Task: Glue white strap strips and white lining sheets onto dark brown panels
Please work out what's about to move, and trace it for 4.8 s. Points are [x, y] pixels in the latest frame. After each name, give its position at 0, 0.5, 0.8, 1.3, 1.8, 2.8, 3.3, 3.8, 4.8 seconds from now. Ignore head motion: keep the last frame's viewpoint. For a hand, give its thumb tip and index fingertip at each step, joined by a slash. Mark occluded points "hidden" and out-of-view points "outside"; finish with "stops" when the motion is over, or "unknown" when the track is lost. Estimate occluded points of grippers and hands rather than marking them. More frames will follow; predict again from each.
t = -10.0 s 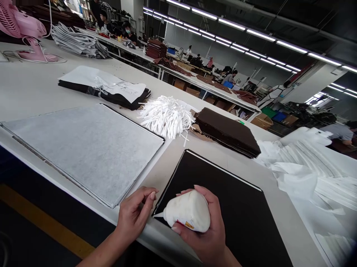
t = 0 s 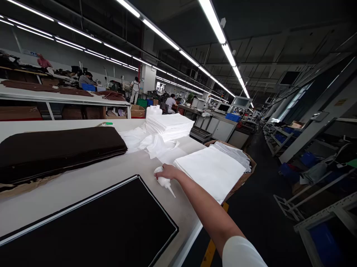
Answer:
white lining sheet: [211, 170] [211, 170] [211, 170] [213, 168] [208, 173] [203, 173] [203, 176] [210, 171] [210, 165]
right hand: [155, 176]/[162, 170] [213, 183]/[209, 183] [231, 204]/[223, 195] [226, 182]/[222, 183] [240, 175]/[235, 172] [219, 148]/[222, 147] [218, 151]/[215, 149] [209, 175]/[200, 166] [199, 179]/[195, 170]

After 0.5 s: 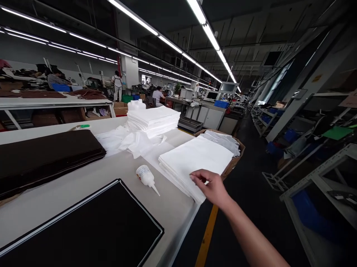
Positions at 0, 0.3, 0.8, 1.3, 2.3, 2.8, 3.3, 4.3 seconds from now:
white lining sheet: [196, 159] [196, 159] [198, 160] [195, 166] [192, 166] [192, 168] [197, 164] [195, 158]
right hand: [193, 178]/[190, 178] [214, 196]/[207, 189] [208, 174]/[205, 175] [226, 162]/[221, 161] [206, 138]/[208, 136] [204, 141]/[202, 140] [193, 168]/[183, 161] [182, 175]/[177, 166]

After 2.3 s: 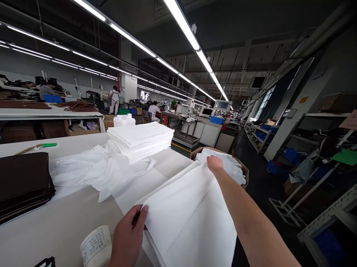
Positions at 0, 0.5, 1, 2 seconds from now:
white lining sheet: [187, 208] [187, 213] [194, 214] [192, 203]
left hand: [149, 205]/[149, 211] [149, 210]/[147, 207] [151, 254]/[156, 247] [166, 188]/[165, 190]
right hand: [205, 164]/[208, 162] [203, 170]/[200, 168] [189, 236]/[171, 223] [167, 264]/[156, 247]

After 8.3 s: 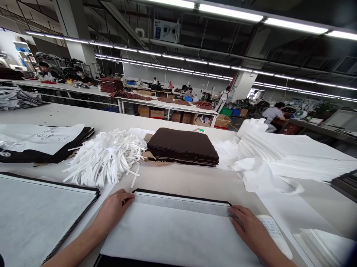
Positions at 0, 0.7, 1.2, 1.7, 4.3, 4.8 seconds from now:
white lining sheet: [180, 231] [179, 232] [184, 236] [183, 233] outside outside
left hand: [132, 197]/[135, 199] [128, 200]/[132, 197] [184, 228]/[190, 208] [146, 216]/[149, 197] outside outside
right hand: [232, 216]/[228, 211] [234, 216]/[230, 210] [188, 227]/[187, 202] [227, 223]/[227, 205] outside outside

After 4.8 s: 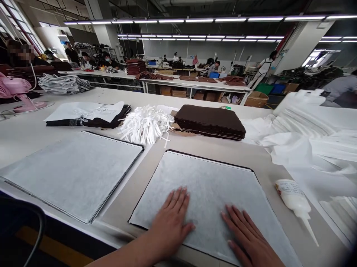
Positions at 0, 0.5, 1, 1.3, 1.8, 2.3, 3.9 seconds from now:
white lining sheet: [205, 206] [205, 206] [205, 206] [205, 206] [205, 206] [205, 206] [204, 175]
dark brown panel with white strips: [205, 206] [205, 206] [205, 206] [205, 206] [205, 206] [205, 206] [204, 175]
left hand: [194, 226]/[192, 196] [166, 210]/[168, 187] [170, 179]/[166, 163] [178, 171]/[173, 156] [171, 156]/[172, 153] [176, 152]/[176, 152] [172, 147]/[170, 151]
right hand: [229, 245]/[221, 216] [179, 246]/[173, 224] unknown

